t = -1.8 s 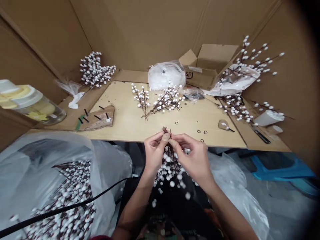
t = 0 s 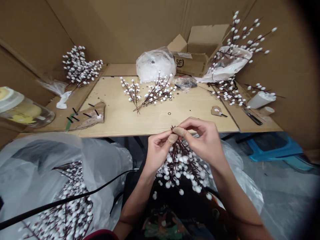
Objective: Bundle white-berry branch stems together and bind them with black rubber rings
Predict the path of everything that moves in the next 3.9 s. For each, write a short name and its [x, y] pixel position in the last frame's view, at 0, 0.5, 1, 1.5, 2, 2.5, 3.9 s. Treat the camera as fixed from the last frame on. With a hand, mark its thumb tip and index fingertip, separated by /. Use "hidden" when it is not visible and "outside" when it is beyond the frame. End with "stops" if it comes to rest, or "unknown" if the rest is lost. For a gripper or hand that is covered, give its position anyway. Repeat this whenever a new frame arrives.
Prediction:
bundle of white-berry branches: [180, 165] [180, 165] [172, 155] [169, 150] [171, 147] [171, 144] [172, 155]
white-berry branch: hidden hidden hidden [161, 191] [177, 168] [177, 158] hidden
left hand: [178, 136]/[180, 128] [177, 132]/[181, 132] [164, 124]/[166, 124] [162, 124]/[163, 122] [170, 125]/[172, 124] [171, 124]/[174, 123] [166, 127]/[170, 123]
right hand: [177, 130]/[176, 133] [173, 126]/[172, 125] [166, 201]/[153, 196] [156, 177]/[153, 175] [174, 145]/[174, 139] [174, 142]/[173, 137] [168, 124]/[163, 117]

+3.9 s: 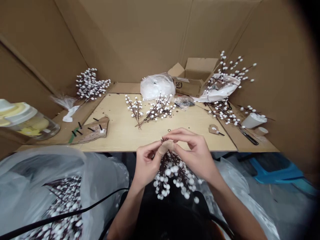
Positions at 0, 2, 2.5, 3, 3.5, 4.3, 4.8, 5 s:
bundle of white-berry branches: [173, 175] [167, 174] [168, 177] [163, 176] [168, 181] [172, 182] stops
white-berry branch: [138, 109] hidden [176, 195] [167, 193] hidden hidden hidden hidden
left hand: [167, 146]/[171, 142] [167, 146]/[170, 146] [170, 149]/[174, 150] [171, 148]/[173, 151] [171, 147]/[175, 151] [175, 156]/[174, 162] [175, 159]/[177, 167] [174, 157]/[175, 165]

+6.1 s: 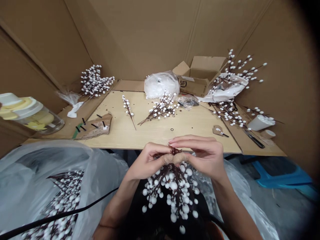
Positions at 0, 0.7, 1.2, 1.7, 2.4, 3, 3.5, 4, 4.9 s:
bundle of white-berry branches: [173, 187] [146, 174] [130, 174] [142, 175] [158, 182] [160, 179] [161, 177] [159, 174] [136, 179]
white-berry branch: [128, 109] [128, 109] [129, 110] [184, 156] [173, 208] hidden hidden hidden hidden
left hand: [176, 158]/[178, 167] [141, 150]/[145, 156] [122, 142]/[128, 146] [136, 144]/[141, 147] [158, 149]/[163, 149] [164, 150]/[171, 147] [164, 147]/[168, 150] [163, 146]/[165, 150] [123, 153]/[128, 157]
right hand: [177, 155]/[173, 147] [152, 122]/[146, 121] [128, 109]/[126, 112] [174, 132]/[167, 121] [166, 176]/[162, 171] [168, 169]/[166, 163] [170, 168]/[167, 160] [169, 168]/[162, 161] [154, 116]/[149, 118]

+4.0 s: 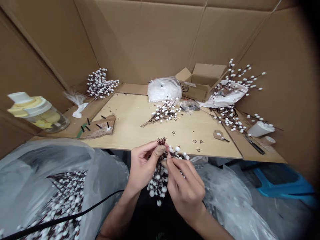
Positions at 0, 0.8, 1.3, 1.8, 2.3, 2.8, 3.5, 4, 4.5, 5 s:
bundle of white-berry branches: [163, 173] [140, 178] [128, 181] [147, 189] [169, 197] [169, 187] [167, 180] [165, 176] [148, 181] [135, 174]
white-berry branch: hidden hidden [162, 107] [190, 211] [190, 202] hidden hidden hidden hidden hidden
left hand: [167, 147]/[169, 150] [128, 152]/[133, 157] [119, 153]/[125, 157] [141, 151]/[147, 153] [169, 159]/[175, 165] [171, 155]/[178, 159] [172, 152]/[179, 157] [169, 144]/[174, 148] [130, 145]/[134, 150] [120, 143]/[125, 148]
right hand: [172, 168]/[166, 161] [157, 118]/[152, 120] [157, 94]/[156, 93] [181, 170]/[174, 153] [178, 189]/[177, 183] [176, 181]/[178, 173] [173, 176]/[174, 170] [165, 177]/[168, 158] [170, 135]/[164, 137] [151, 119]/[150, 120]

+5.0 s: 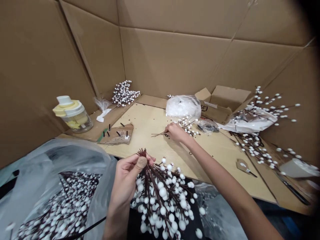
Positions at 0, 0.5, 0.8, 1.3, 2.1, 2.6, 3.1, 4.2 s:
bundle of white-berry branches: [161, 197] [170, 202] [189, 211] [227, 228] outside [238, 217] [219, 183] outside
white-berry branch: [184, 128] [225, 115] outside outside outside hidden hidden hidden
left hand: [148, 158]/[150, 163] [156, 156]/[160, 161] [184, 167]/[189, 168] [211, 185]/[219, 185] [207, 211]/[220, 215] [214, 184]/[222, 188] [204, 160]/[211, 164] [230, 206]/[237, 218]
right hand: [168, 133]/[167, 134] [230, 91]/[228, 90] [234, 229]/[237, 221] [226, 235]/[230, 233] outside [232, 230]/[249, 239] [223, 195]/[222, 192] [245, 214]/[209, 194]

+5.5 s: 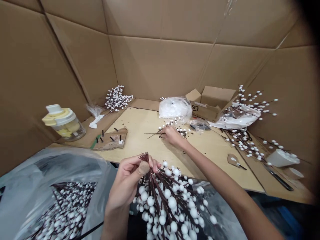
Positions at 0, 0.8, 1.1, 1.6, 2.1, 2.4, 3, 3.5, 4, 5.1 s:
bundle of white-berry branches: [167, 203] [176, 217] [189, 219] [201, 209] [198, 202] [197, 200] [178, 207] [161, 197] [167, 197] [172, 206]
white-berry branch: [178, 132] [264, 178] outside hidden hidden hidden hidden hidden hidden hidden
white-berry branch: [170, 123] [170, 123] [170, 123] [170, 123] [170, 123] [170, 123] [170, 123] [173, 124] [192, 176] [185, 194]
left hand: [150, 162]/[155, 171] [157, 159]/[164, 162] [180, 171]/[187, 170] [189, 174]/[196, 175] [189, 173]/[196, 177] [189, 171]/[196, 179] [162, 164]/[166, 170] [147, 158]/[153, 167] [155, 156]/[161, 161] [165, 162]/[172, 166]
right hand: [163, 135]/[162, 135] [227, 136]/[223, 124] [211, 230]/[205, 216] [197, 222]/[193, 214] [190, 212]/[184, 205] [191, 211]/[187, 204] [202, 219]/[196, 191] [160, 133]/[156, 136] [188, 164]/[175, 155] [190, 189]/[170, 174]

